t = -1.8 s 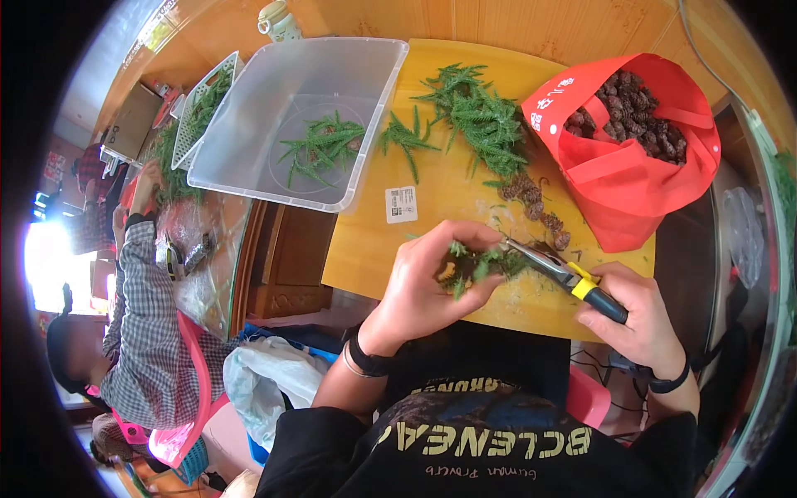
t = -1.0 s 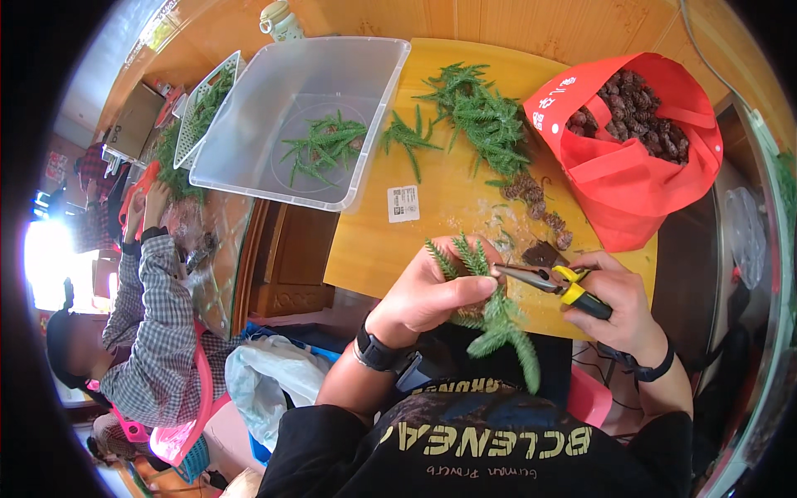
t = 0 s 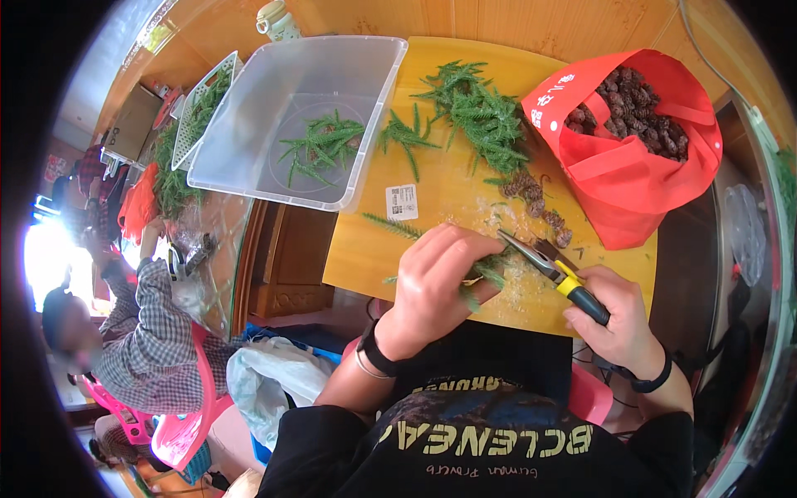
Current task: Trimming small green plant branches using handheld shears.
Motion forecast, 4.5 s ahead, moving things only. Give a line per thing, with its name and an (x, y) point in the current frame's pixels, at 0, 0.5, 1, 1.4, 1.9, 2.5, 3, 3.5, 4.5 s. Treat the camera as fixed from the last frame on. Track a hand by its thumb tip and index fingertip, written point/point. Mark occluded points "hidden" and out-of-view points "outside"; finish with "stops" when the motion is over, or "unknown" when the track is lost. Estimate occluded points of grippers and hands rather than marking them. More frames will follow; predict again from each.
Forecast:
yellow and black needle-nose pliers: (559, 278) (558, 266) (560, 271) (562, 281) (565, 283) (554, 274) (552, 267) (551, 266) (575, 281)
green pine sprig bunch: (474, 268) (488, 285) (481, 259) (493, 299) (498, 268) (505, 286) (509, 282) (509, 282) (501, 280)
left hand: (489, 261)/(488, 250) (485, 257)/(492, 251) (494, 256)/(494, 243) (492, 276)/(501, 261) (493, 269)/(501, 254) (505, 276)/(511, 265) (514, 273)/(519, 261) (511, 276)/(514, 265) (498, 270)/(505, 255)
right hand: (572, 318)/(578, 307) (565, 311)/(567, 284) (564, 314)/(574, 299) (565, 324)/(575, 299) (566, 324)/(578, 304) (565, 317)/(543, 283) (551, 311)/(548, 293) (551, 296)/(559, 291) (570, 314)/(596, 306)

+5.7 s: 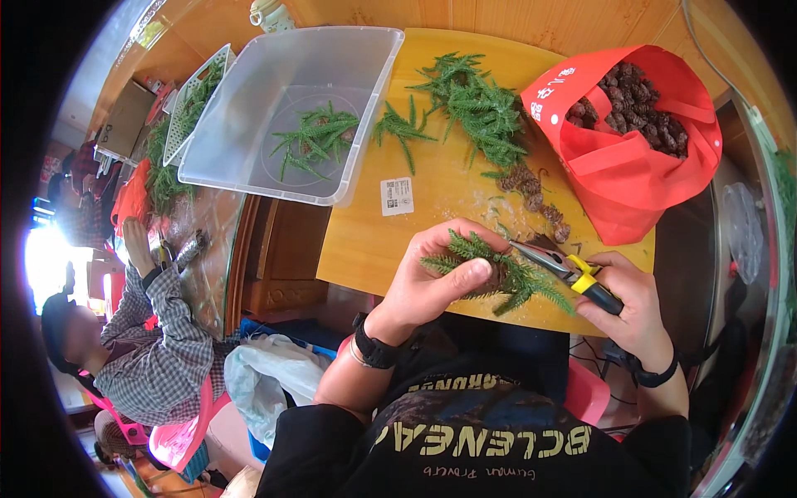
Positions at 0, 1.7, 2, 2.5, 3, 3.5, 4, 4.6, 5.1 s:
yellow and black needle-nose pliers: (577, 274) (592, 336) (597, 340) (590, 350) (597, 361) (591, 344) (585, 275) (588, 279) (591, 279)
green pine sprig bunch: (501, 273) (486, 288) (486, 295) (487, 302) (489, 329) (481, 301) (486, 263) stops
left hand: (494, 271)/(491, 247) (512, 305)/(512, 295) (506, 309)/(509, 300) (499, 329)/(502, 319) (493, 356)/(502, 343) (494, 336)/(500, 320) (500, 277)/(500, 259) stops
right hand: (577, 314)/(592, 296) (630, 348)/(639, 363) (627, 365)/(611, 386) (628, 370)/(618, 394) (628, 375)/(621, 388) (620, 352)/(591, 371) (588, 320)/(606, 298) (591, 307)/(619, 298) (594, 308)/(621, 298)

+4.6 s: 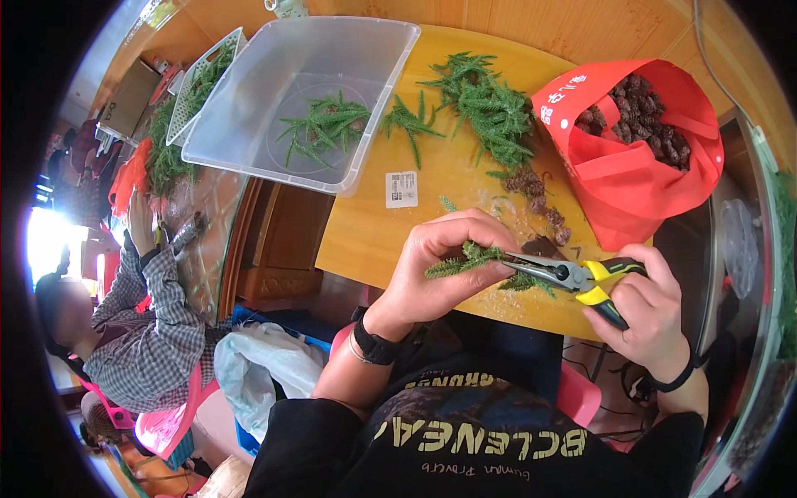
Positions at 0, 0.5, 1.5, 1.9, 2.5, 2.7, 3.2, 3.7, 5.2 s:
yellow and black needle-nose pliers: (589, 280) (593, 280) (590, 282) (592, 273) (592, 285) (593, 288) (593, 297) (596, 282) (606, 249)
green pine sprig bunch: (491, 263) (497, 262) (507, 263) (508, 266) (498, 312) (498, 313) (496, 313) (508, 278) (505, 268)
left hand: (507, 273)/(509, 258) (507, 269)/(511, 258) (513, 266)/(510, 244) (509, 273)/(497, 239) (498, 314)/(502, 289) (498, 320)/(504, 295) (502, 322)/(502, 292) (514, 292)/(511, 261) (507, 268)/(496, 251)
right hand: (591, 308)/(619, 300) (594, 309)/(621, 301) (590, 329)/(610, 308) (595, 317)/(614, 294) (599, 316)/(623, 283) (601, 317)/(620, 285) (605, 323)/(626, 298) (591, 328)/(607, 295) (617, 286)/(615, 286)

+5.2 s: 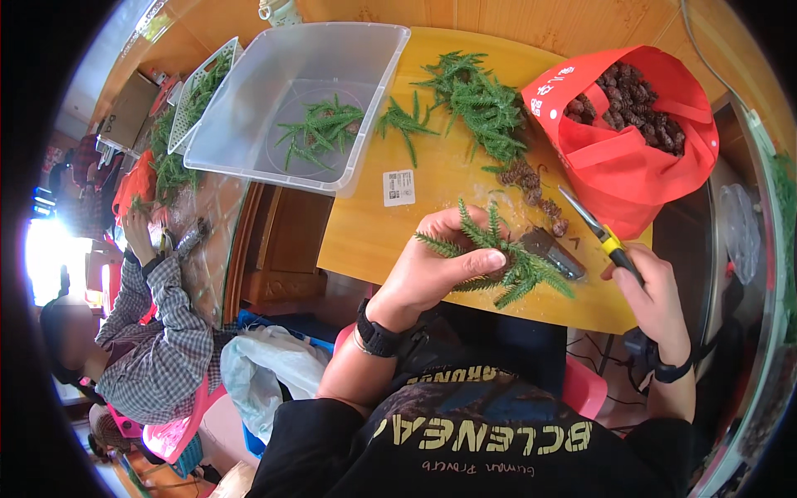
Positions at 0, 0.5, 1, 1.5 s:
green pine sprig bunch: (503, 259) (506, 248) (318, 94) hidden
left hand: (505, 258)/(494, 243) (494, 249)/(493, 224) (277, 68)/(288, 51) (337, 171)/(317, 129)
right hand: (618, 275)/(617, 276) (599, 276)/(611, 265) (615, 308)/(626, 286) (628, 326)/(633, 325)

